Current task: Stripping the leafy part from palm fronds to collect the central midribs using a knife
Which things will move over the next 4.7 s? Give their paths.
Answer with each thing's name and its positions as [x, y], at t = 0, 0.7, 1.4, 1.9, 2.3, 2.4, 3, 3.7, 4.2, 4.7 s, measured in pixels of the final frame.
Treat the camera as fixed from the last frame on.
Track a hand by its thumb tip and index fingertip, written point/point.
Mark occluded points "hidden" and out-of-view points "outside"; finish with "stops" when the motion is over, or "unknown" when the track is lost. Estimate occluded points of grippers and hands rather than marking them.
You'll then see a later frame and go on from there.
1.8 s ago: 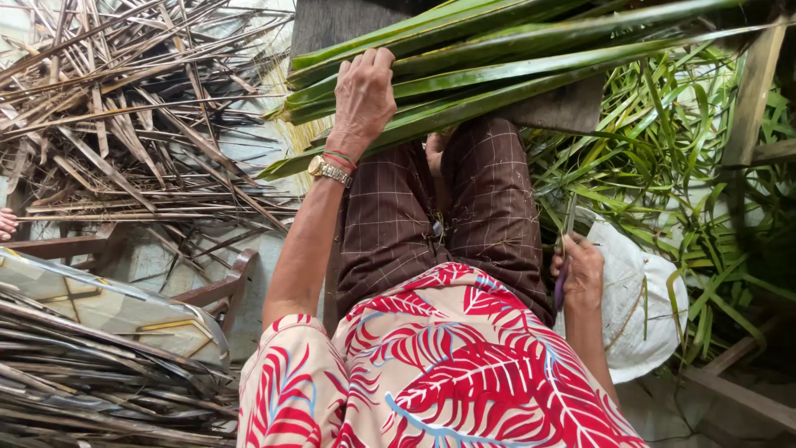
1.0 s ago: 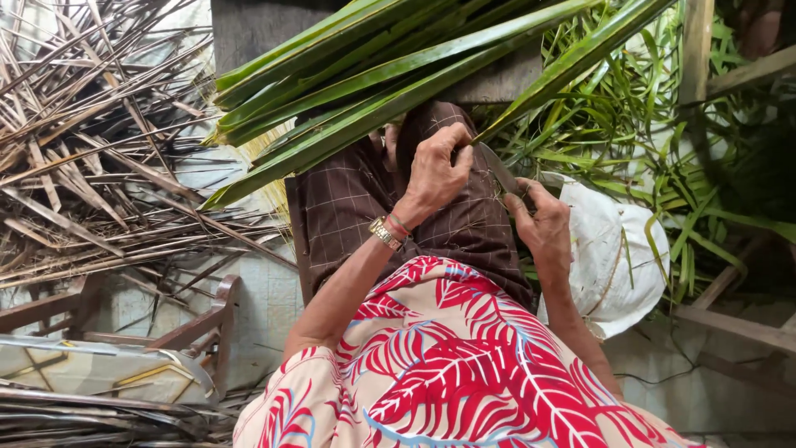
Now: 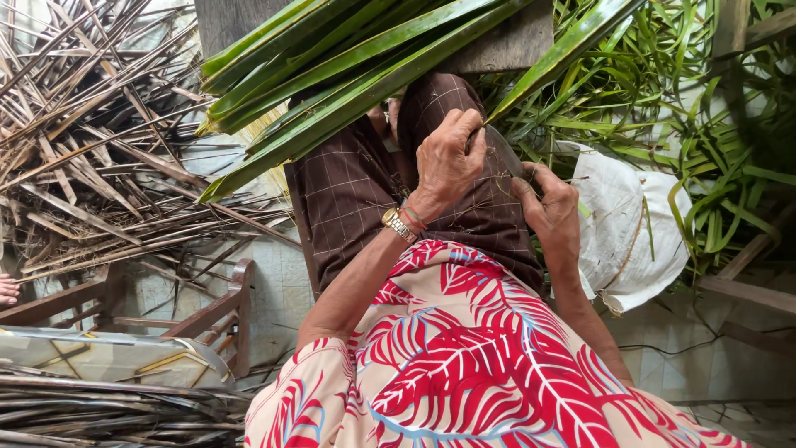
purple-handled knife: [522, 174] [514, 130] [713, 151] [705, 212] [589, 132] [588, 132] [559, 148] [527, 166] [517, 169] [543, 165]
green palm leaflet with midrib: [578, 40] [606, 45] [561, 106] outside [625, 83] [626, 81] [618, 45] [605, 87] [593, 82] [561, 125]
left hand: [483, 131]/[479, 133] [485, 154]/[485, 153] [331, 161]/[326, 167] [427, 109]/[428, 109] [562, 137]/[563, 135] [561, 133]/[562, 133] [578, 105]/[585, 103] [526, 155]/[534, 157] [513, 161]/[520, 165] [459, 212]/[463, 216]
right hand: [516, 175]/[518, 166] [509, 146]/[508, 140] [717, 132]/[722, 127] [707, 200]/[709, 195] [567, 119]/[558, 120] [563, 119]/[557, 122] unknown

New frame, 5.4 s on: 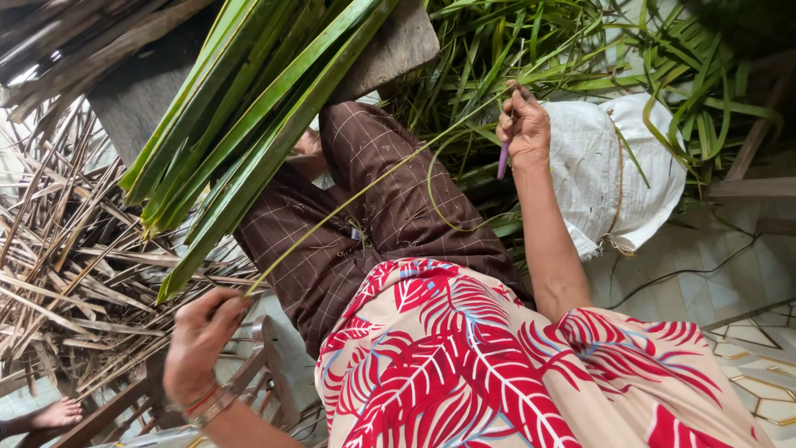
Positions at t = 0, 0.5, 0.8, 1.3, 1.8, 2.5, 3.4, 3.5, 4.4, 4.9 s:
purple-handled knife: [511, 124] [589, 119] [543, 92] [430, 171] [437, 178] [469, 121] [504, 93] [513, 86] [440, 146] [451, 160]
green palm leaflet with midrib: [417, 152] [336, 129] [335, 92] [489, 59] [476, 53] [465, 105] [413, 159] [404, 167] [259, 193] [339, 243]
left hand: [240, 306]/[250, 300] [149, 325]/[150, 320] [275, 224]/[276, 218] [418, 162]/[426, 163] [419, 163]/[426, 166] [385, 237]/[389, 236] [257, 325]/[262, 333] [231, 342]/[234, 350] [337, 155]/[325, 156] [413, 185]/[402, 166]
right hand: [514, 88]/[510, 82] [606, 84]/[603, 83] [545, 106]/[549, 89] [434, 177]/[428, 154] [437, 160]/[430, 144] [473, 103]/[461, 93] [510, 65]/[502, 60] [520, 58]/[512, 55] [442, 152]/[437, 132] [441, 136]/[432, 126]

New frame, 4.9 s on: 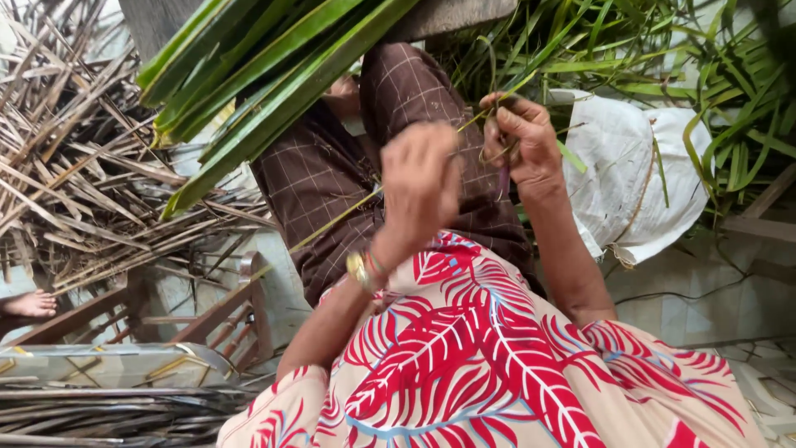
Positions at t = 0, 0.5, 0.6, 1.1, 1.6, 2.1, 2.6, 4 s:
purple-handled knife: [501, 139] [484, 130] [496, 122] [492, 121] [535, 113] [480, 143] [566, 100] [469, 148]
green palm leaflet with midrib: [367, 202] [379, 223] [383, 222] [382, 221] [409, 202] [440, 159] [445, 160] [408, 189]
left hand: [464, 158]/[457, 135] [458, 146]/[462, 149] [460, 151]/[462, 154] [461, 143]/[461, 147] [456, 158]/[456, 164] [457, 142]/[465, 140] [438, 164]/[444, 170] [449, 141]/[448, 142]
right hand: [498, 110]/[490, 98] [483, 136]/[484, 121] [494, 124]/[496, 113] [493, 126]/[491, 112] [545, 74]/[547, 72] [476, 144]/[474, 125] [562, 75]/[560, 76] [461, 143]/[460, 128]

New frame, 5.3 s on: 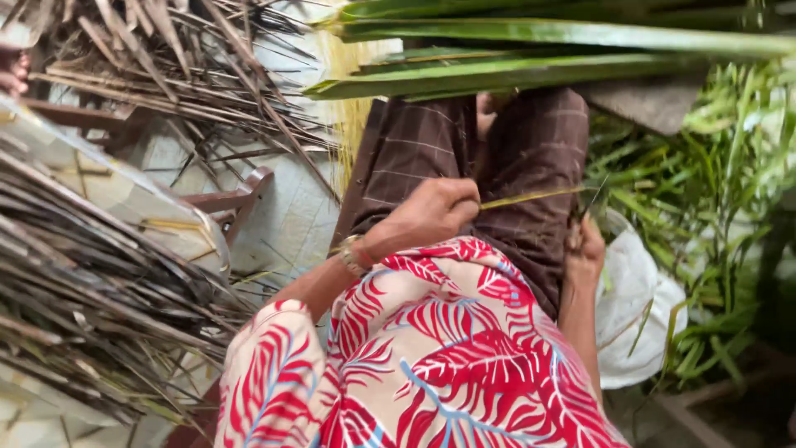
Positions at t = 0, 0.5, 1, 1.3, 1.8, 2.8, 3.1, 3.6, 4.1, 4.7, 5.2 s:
purple-handled knife: [582, 218] [584, 241] [586, 240] [620, 255] [640, 258] [687, 266] [668, 266] [632, 258] [595, 258] [608, 258] [609, 258]
green palm leaflet with midrib: [516, 199] [376, 160] [281, 133] [305, 128] hidden hidden hidden hidden hidden hidden hidden
green palm leaflet with midrib: hidden hidden hidden hidden hidden [532, 86] [524, 91] [561, 93] [566, 104] [757, 158] [789, 160]
right hand: [581, 211]/[578, 217] [595, 214]/[600, 217] [584, 246]/[583, 240] [614, 239]/[620, 243] outside [685, 255]/[690, 252] [668, 249]/[669, 251] [639, 241]/[632, 242] [599, 244]/[593, 249] [605, 249]/[605, 244] [597, 254]/[611, 238]

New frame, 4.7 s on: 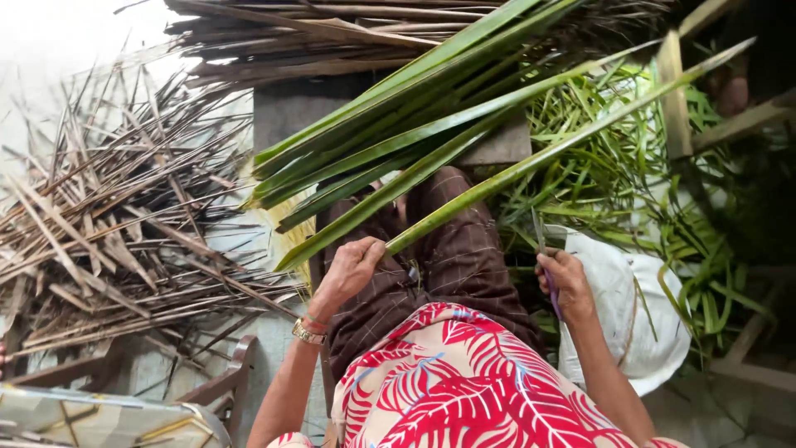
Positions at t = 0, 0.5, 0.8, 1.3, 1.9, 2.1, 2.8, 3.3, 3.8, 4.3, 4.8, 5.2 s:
purple-handled knife: [546, 261] [525, 261] [521, 261] [525, 264] [525, 265] [522, 261] [630, 189] [646, 272] [553, 215] [612, 190] [519, 228] [508, 233]
green palm leaflet with midrib: [560, 147] [575, 139] [573, 151] [574, 156] [565, 156] [556, 154] [571, 198] [530, 134] [660, 144] [647, 60] [590, 129] [570, 147]
left hand: [382, 247]/[385, 252] [464, 220]/[462, 221] [472, 225]/[469, 225] [476, 226]/[473, 227] [477, 228]/[472, 231] [476, 226]/[471, 232] [416, 241]/[413, 249] [445, 198]/[448, 191] [533, 219]/[532, 220] [538, 188]/[545, 191] [505, 210]/[513, 213] [497, 220]/[507, 215]
right hand: [538, 255]/[538, 251] [514, 262]/[517, 245] [512, 263]/[514, 245] [517, 265]/[518, 246] [517, 266]/[518, 250] [514, 261]/[516, 245] [629, 197]/[630, 201] [656, 236]/[644, 242] [532, 201]/[530, 206] [590, 179]/[602, 189] [516, 237]/[517, 209] [504, 236]/[506, 216]

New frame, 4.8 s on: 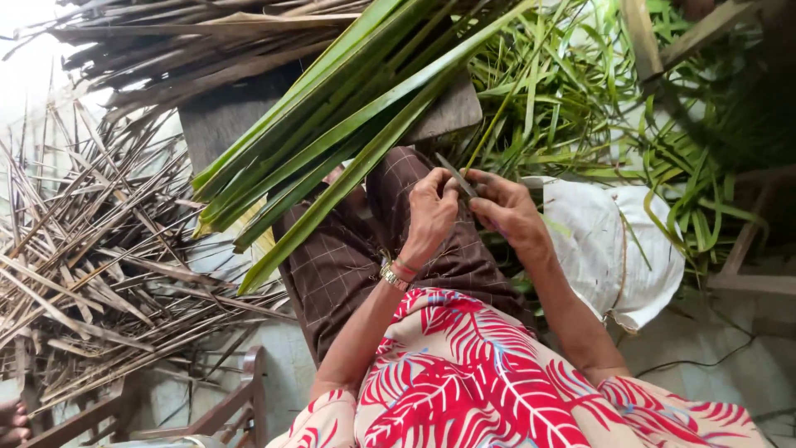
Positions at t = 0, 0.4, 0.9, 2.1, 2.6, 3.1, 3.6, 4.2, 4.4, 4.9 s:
purple-handled knife: [473, 194] [464, 201] [459, 190] [588, 119] [480, 179] [450, 202] [476, 193] [509, 153] [518, 143] [558, 130]
green palm leaflet with midrib: [522, 75] [507, 98] [499, 90] [410, 172] [459, 110] [503, 115] [496, 108] [487, 151] [474, 164] [330, 168]
left hand: [454, 178]/[462, 180] [449, 190]/[458, 184] [444, 192]/[451, 192] [298, 297]/[298, 301] [399, 201]/[398, 198] [440, 196]/[445, 194] [446, 209]/[449, 210] [378, 271]/[380, 274] [344, 291]/[345, 297] [255, 304]/[257, 305]
right hand: [472, 204]/[468, 175] [460, 205]/[458, 184] [458, 191]/[459, 175] [590, 99]/[591, 93] [481, 189]/[481, 165] [446, 209]/[444, 187] [471, 171]/[465, 156] [512, 127]/[504, 118] [521, 122]/[514, 113] [567, 95]/[563, 93]

